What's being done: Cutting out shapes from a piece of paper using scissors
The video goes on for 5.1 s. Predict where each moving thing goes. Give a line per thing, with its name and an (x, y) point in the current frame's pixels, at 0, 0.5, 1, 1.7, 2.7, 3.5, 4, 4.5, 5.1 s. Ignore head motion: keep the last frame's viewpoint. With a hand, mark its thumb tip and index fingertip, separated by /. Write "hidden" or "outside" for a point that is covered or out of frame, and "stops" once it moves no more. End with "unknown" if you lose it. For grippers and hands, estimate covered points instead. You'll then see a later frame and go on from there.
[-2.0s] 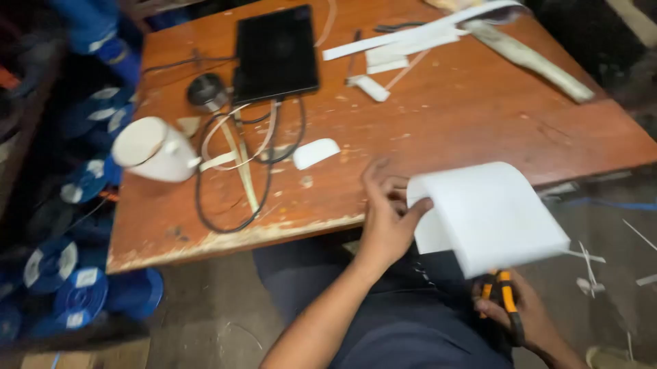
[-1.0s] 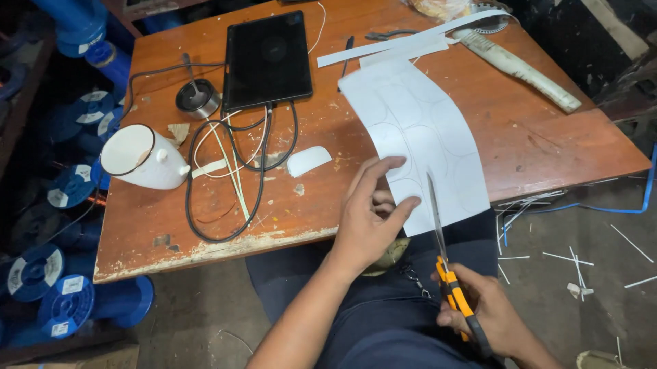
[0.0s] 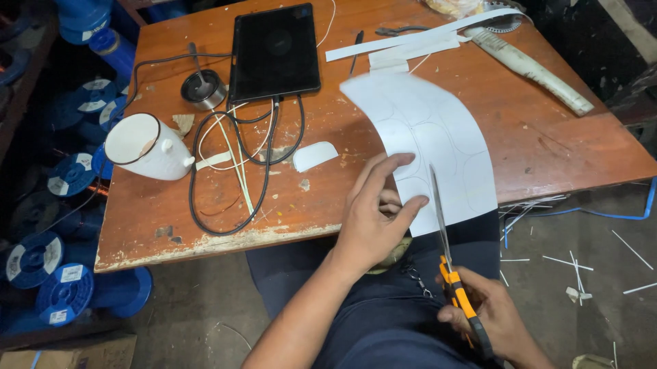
orange and black scissors: (450, 272) (449, 268) (445, 269) (440, 267) (442, 261) (437, 265) (434, 268) (444, 264) (444, 286)
white paper sheet with traced shapes: (431, 152) (431, 115) (440, 160) (418, 134) (441, 142) (434, 147) (424, 151) (445, 163) (443, 155)
left hand: (421, 199)/(411, 161) (422, 200)/(413, 162) (420, 202)/(403, 138) (414, 198)/(390, 130) (425, 210)/(405, 144) (422, 205)/(402, 142) (404, 186)/(396, 141) (419, 206)/(414, 159) (422, 209)/(403, 140)
right hand: (435, 314)/(436, 286) (434, 311)/(438, 285) (433, 308)/(434, 284) (426, 306)/(430, 284) (426, 296)/(429, 268) (420, 295)/(425, 275) (417, 299)/(421, 275) (420, 290)/(420, 255) (412, 291)/(416, 275)

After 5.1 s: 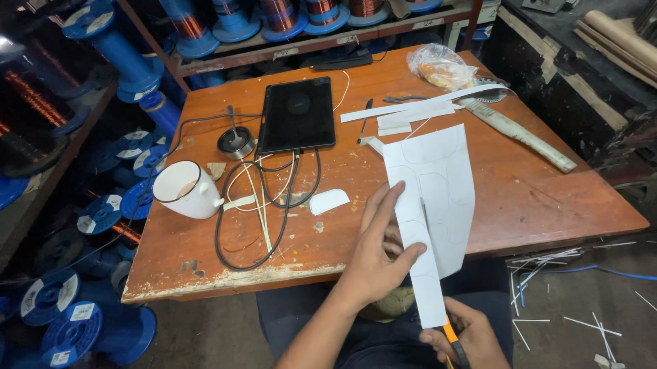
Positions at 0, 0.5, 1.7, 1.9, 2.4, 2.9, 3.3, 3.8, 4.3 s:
orange and black scissors: (450, 330) (440, 234) (440, 229) (430, 225) (445, 284) (445, 274) stops
white paper sheet with traced shapes: (436, 200) (448, 213) (447, 213) (435, 214) (456, 229) stops
left hand: (421, 247)/(403, 187) (437, 275)/(415, 209) (438, 281)/(417, 214) (439, 278)/(416, 209) (419, 251)/(422, 228) (421, 245)/(423, 222) (418, 244)/(422, 225) (415, 243)/(423, 222) (411, 241)/(424, 223)
right hand: (418, 335)/(422, 319) (429, 321)/(429, 299) (435, 315)/(426, 298) (433, 322)/(428, 301) (433, 318)/(435, 303) (435, 302)/(431, 289) (437, 302)/(433, 288) (440, 303)/(436, 291) (440, 307)/(435, 291)

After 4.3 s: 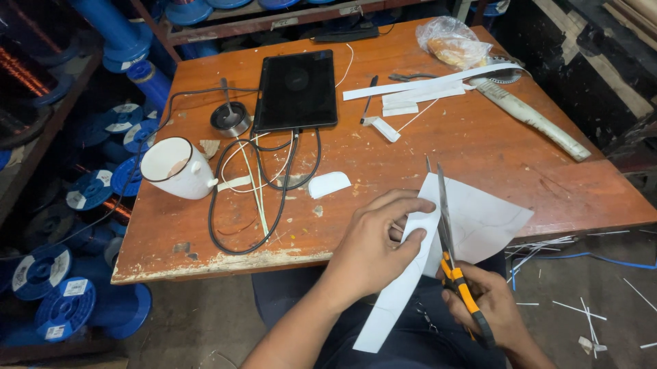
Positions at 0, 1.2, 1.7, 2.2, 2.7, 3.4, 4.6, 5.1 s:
orange and black scissors: (451, 262) (457, 264) (458, 264) (462, 266) (463, 264) (461, 265) (478, 209) (478, 208)
white paper sheet with traced shapes: (474, 220) (476, 228) (475, 229) (484, 227) (482, 220) (482, 225) (551, 171) (530, 172)
left hand: (419, 231)/(434, 212) (428, 243)/(440, 220) (422, 244)/(439, 224) (431, 241)/(446, 224) (437, 245)/(450, 221) (429, 242)/(444, 222) (461, 166)/(497, 155) (448, 156)/(483, 149)
right hand: (442, 296)/(436, 280) (446, 295)/(440, 280) (448, 296)/(444, 277) (449, 306)/(444, 279) (448, 302)/(450, 289) (448, 299)/(445, 282) (456, 237)/(456, 223) (457, 237)/(458, 224)

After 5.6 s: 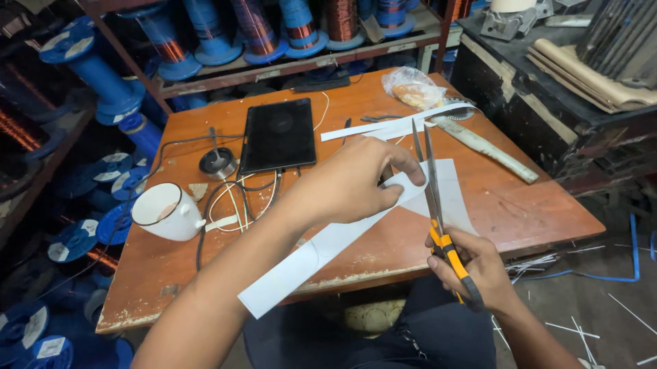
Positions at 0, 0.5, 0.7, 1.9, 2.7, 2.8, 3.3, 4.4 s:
orange and black scissors: (439, 231) (434, 229) (426, 228) (517, 210) (452, 220) (449, 238) (407, 295) (405, 292)
white paper sheet with traced shapes: (445, 195) (434, 190) (425, 188) (400, 208) stops
white paper strip with rounded end: hidden hidden hidden (381, 224) (333, 258) (316, 255) (328, 267) (307, 277)
left hand: (392, 187)/(421, 185) (381, 181)/(413, 184) (377, 179)/(404, 181) (337, 225)/(322, 217) (384, 281)/(377, 255) (383, 260)/(373, 246) (374, 254)/(354, 237) (371, 254)/(359, 247)
right hand: (427, 259)/(429, 251) (425, 258)/(426, 251) (418, 254)/(422, 252) (466, 252)/(477, 207) (400, 263)/(408, 228) (404, 291)/(406, 249) (390, 356)/(390, 302) (393, 345)/(392, 309)

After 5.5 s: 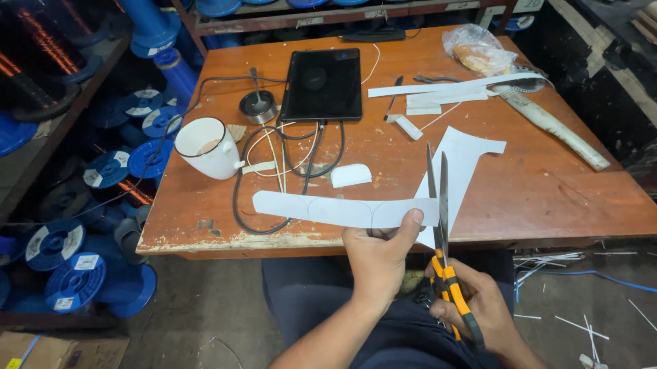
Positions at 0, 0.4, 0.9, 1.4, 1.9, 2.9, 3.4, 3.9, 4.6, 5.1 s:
orange and black scissors: (442, 260) (441, 261) (438, 266) (439, 268) (439, 268) (439, 266) (437, 263) (437, 263) (475, 234) (487, 213)
white paper strip with rounded end: (346, 212) (344, 202) (353, 188) (351, 170) (358, 169) (375, 163) (369, 148) (399, 276) (412, 198) (434, 209)
left hand: (417, 211)/(410, 208) (412, 211)/(401, 221) (405, 211)/(396, 208) (402, 209)/(394, 208) (403, 209)/(385, 223) (410, 224)/(399, 228) (409, 225)/(399, 229) (412, 236)/(404, 214) (416, 244)/(418, 240) (429, 267)/(430, 226)
right hand: (429, 307)/(427, 282) (427, 307)/(426, 284) (425, 307)/(426, 288) (426, 310)/(428, 290) (427, 311)/(430, 292) (434, 324)/(425, 280) (428, 331)/(424, 278) (425, 318)/(423, 286) (439, 279)/(441, 243) (439, 254)/(455, 224)

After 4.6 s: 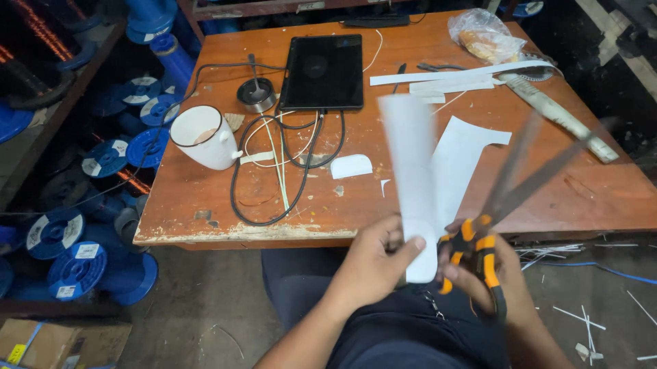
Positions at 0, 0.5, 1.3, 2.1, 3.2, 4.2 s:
orange and black scissors: (480, 228) (493, 206) (447, 280) (434, 270) (433, 266) (433, 264)
white paper strip with rounded end: (416, 190) (439, 202) (427, 175) (442, 191) (443, 174) (473, 173)
left hand: (419, 238)/(421, 233) (433, 261)/(435, 220) (425, 250)/(417, 181) (410, 230)/(401, 224) (419, 234)/(409, 219) (412, 231)/(403, 219)
right hand: (443, 273)/(445, 236) (443, 247)/(460, 217) (439, 337)/(432, 291) (423, 341)/(417, 278) (430, 322)/(419, 287) (427, 316)/(419, 278)

